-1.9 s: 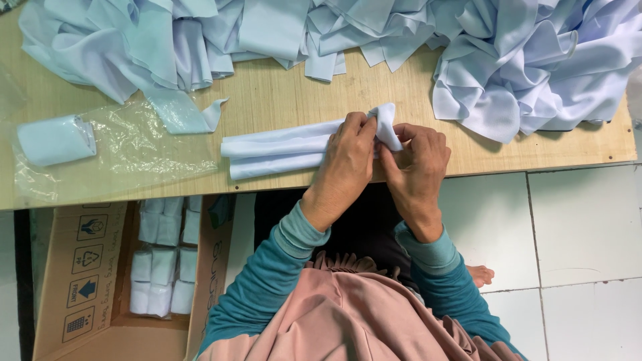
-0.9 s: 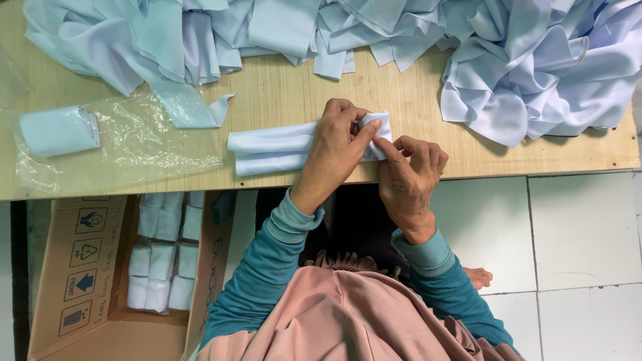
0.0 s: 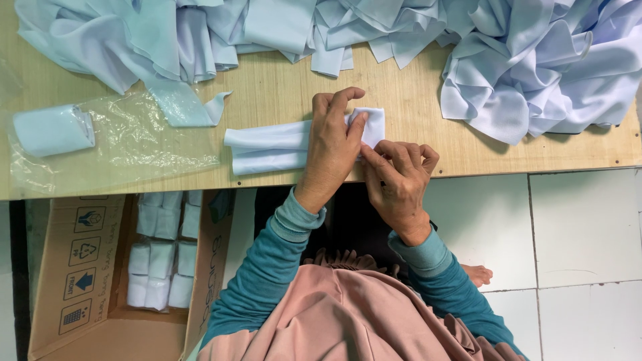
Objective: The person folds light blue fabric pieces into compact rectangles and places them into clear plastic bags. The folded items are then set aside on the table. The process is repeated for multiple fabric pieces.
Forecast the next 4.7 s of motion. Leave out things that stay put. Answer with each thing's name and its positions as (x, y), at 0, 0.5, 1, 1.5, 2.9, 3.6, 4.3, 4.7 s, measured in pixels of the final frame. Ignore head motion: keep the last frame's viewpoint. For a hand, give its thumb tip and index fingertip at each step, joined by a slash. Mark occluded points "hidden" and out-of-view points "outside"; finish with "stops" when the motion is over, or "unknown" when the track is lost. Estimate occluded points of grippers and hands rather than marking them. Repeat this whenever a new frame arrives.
light blue folded fabric strip: (305, 144) (305, 144) (307, 142) (309, 144) (337, 133) (335, 137) (330, 141) (327, 144)
left hand: (365, 116)/(361, 92) (362, 117)/(363, 97) (339, 129)/(343, 113) (295, 155)/(290, 151) (314, 168)/(336, 144) (315, 166)/(333, 149) (324, 130)/(323, 106) (331, 115)/(327, 109)
right hand: (365, 154)/(360, 142) (364, 141)/(386, 131) (357, 141)/(379, 132) (361, 140)/(382, 137) (372, 116)/(362, 90) (358, 150)/(333, 120) (349, 142)/(340, 128) (357, 143)/(347, 119)

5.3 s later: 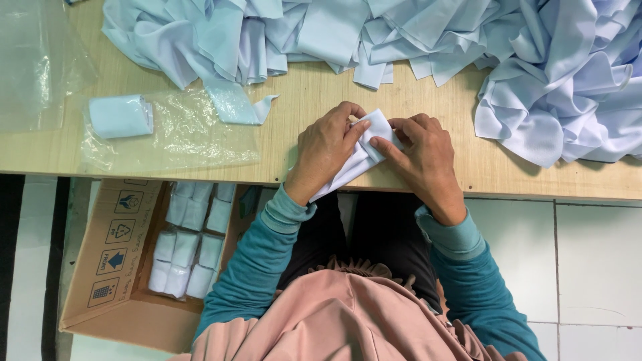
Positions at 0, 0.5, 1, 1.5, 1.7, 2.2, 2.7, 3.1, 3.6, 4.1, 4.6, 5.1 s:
light blue folded fabric strip: (360, 151) (365, 158) (381, 150) (380, 151) (381, 152) (379, 148) (379, 148) (384, 146) stops
left hand: (365, 122)/(359, 117) (369, 123)/(358, 118) (368, 122)/(364, 106) (368, 124)/(362, 105) (370, 124)/(362, 107) (368, 120)/(360, 106) (366, 118)/(359, 100) (366, 118)/(368, 100) (357, 133)/(371, 109) (370, 141)/(370, 128) (369, 131)/(361, 115) (361, 129)/(378, 112)
right hand: (373, 140)/(391, 128) (384, 124)/(389, 110) (396, 113)/(403, 85) (390, 143)/(400, 102) (394, 124)/(403, 87) (392, 121)/(389, 93) (388, 126)/(393, 100) (392, 118)/(390, 99) (397, 122)/(387, 113) (411, 134)/(389, 126) (400, 142)/(390, 127) (402, 135)/(391, 121)

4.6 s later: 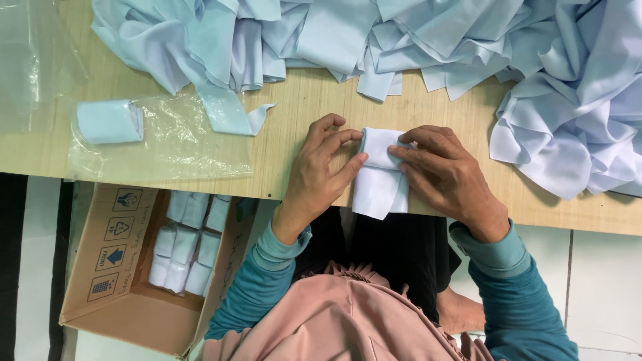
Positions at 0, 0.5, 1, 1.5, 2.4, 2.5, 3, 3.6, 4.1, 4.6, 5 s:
light blue folded fabric strip: (381, 170) (381, 169) (383, 169) (384, 170) (386, 167) (386, 166) (388, 165) (390, 163) (389, 155) stops
left hand: (367, 154)/(360, 134) (359, 150)/(377, 135) (365, 168)/(378, 162) (358, 173)/(373, 173) (369, 189)/(378, 183) (367, 190)/(377, 183) (359, 205)/(377, 181) (370, 192)/(376, 185) (375, 188)/(378, 169) (373, 175)/(380, 167) (384, 185)/(376, 167)
right hand: (402, 165)/(391, 149) (404, 158)/(392, 143) (402, 158)/(393, 152) (398, 195)/(390, 187) (416, 189)/(400, 185) (421, 200)/(398, 184) (402, 203)/(393, 197) (390, 203)/(391, 190) (399, 173)/(399, 169) (393, 169)/(394, 161) (409, 170)/(406, 162)

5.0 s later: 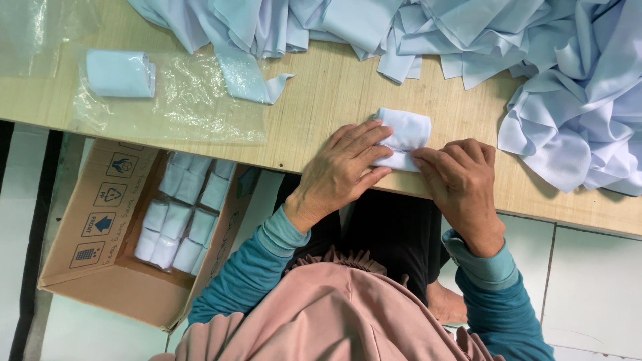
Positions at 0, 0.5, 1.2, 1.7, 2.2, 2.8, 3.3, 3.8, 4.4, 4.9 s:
light blue folded fabric strip: (403, 139) (402, 136) (404, 131) (406, 130) (406, 127) (400, 73) (364, 90) (385, 129) (381, 108) (377, 109)
left hand: (393, 169)/(387, 150) (393, 171)/(391, 145) (396, 147)/(389, 135) (395, 138)/(385, 128) (400, 139)/(394, 111) (365, 78)/(362, 46) (360, 88)/(347, 42) (384, 126)/(373, 51) (372, 118)/(376, 75) (282, 108)/(276, 81)
right hand: (418, 157)/(416, 149) (408, 161)/(413, 153) (415, 148)/(419, 136) (425, 132)/(422, 131) (416, 136)/(425, 94) (397, 87)/(409, 59) (379, 112)/(366, 92) (392, 121)/(379, 97) (406, 107)/(396, 83) (401, 108)/(395, 83)

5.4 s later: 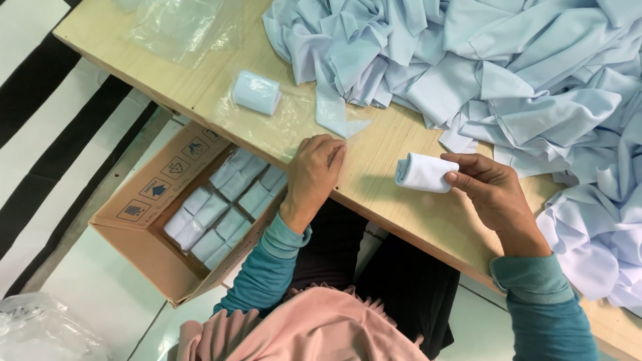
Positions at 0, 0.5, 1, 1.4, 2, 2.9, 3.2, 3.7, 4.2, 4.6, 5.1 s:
light blue folded fabric strip: (426, 173) (437, 180) (420, 178) (364, 175) (357, 180) (338, 181) (322, 174) (284, 147) (272, 136) (272, 137) (244, 114)
clear plastic bag: (281, 118) (344, 151) (343, 155) (341, 163) (357, 169) (352, 175) (342, 174) (324, 161) (322, 152) (319, 145) (296, 122)
light blue fabric bundle: (256, 93) (304, 130) (308, 135) (305, 142) (307, 147) (321, 143) (319, 136) (301, 125) (299, 117) (293, 114) (264, 89)
left hand: (342, 151)/(341, 145) (401, 177)/(401, 167) (423, 170)/(422, 164) (426, 174)/(426, 167) (308, 160)/(314, 142) (313, 160)/(315, 141) (324, 163)/(318, 137) (343, 172)/(344, 143) (327, 168)/(325, 144) (325, 162)/(323, 142) (305, 138)/(293, 122)
right hand: (454, 178)/(447, 159) (460, 187)/(458, 169) (432, 174)/(435, 163) (404, 173)/(405, 167) (388, 173)/(387, 164) (369, 179)/(367, 165) (377, 180)/(362, 182) (346, 178)/(337, 139) (341, 170)/(330, 129) (341, 164)/(326, 123) (426, 169)/(416, 135)

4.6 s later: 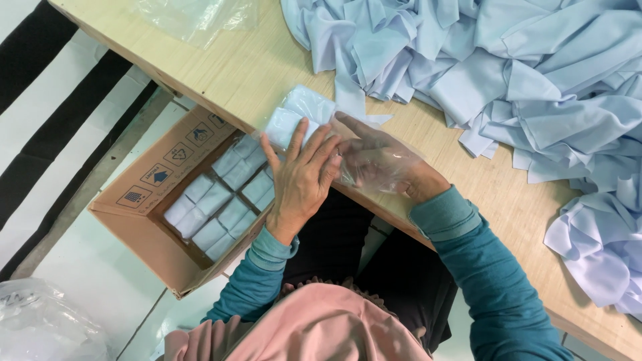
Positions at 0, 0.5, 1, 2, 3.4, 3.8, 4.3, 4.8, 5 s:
light blue folded fabric strip: (288, 128) (260, 103) (272, 107) stops
clear plastic bag: (343, 140) (326, 116) (380, 137) stops
light blue fabric bundle: (310, 104) (278, 76) (282, 83) stops
wide light blue fabric piece: (577, 122) (577, 122) (595, 121) (527, 178) (473, 252) (502, 236) (503, 167) (523, 182) (502, 196)
left hand: (341, 158)/(338, 136) (319, 130)/(306, 113) (461, 143)/(484, 124) (454, 193)/(468, 191) (351, 231)/(358, 221) (391, 165)/(391, 160) (410, 122)/(401, 69) (406, 136)/(423, 128) (406, 169)/(413, 152)
right hand: (355, 159)/(340, 115) (444, 169)/(434, 133) (542, 147)/(551, 143) (470, 219)/(479, 201) outside/(540, 344) (601, 278)/(605, 262) (565, 211)/(612, 173) (591, 227)/outside (565, 232)/(593, 203)

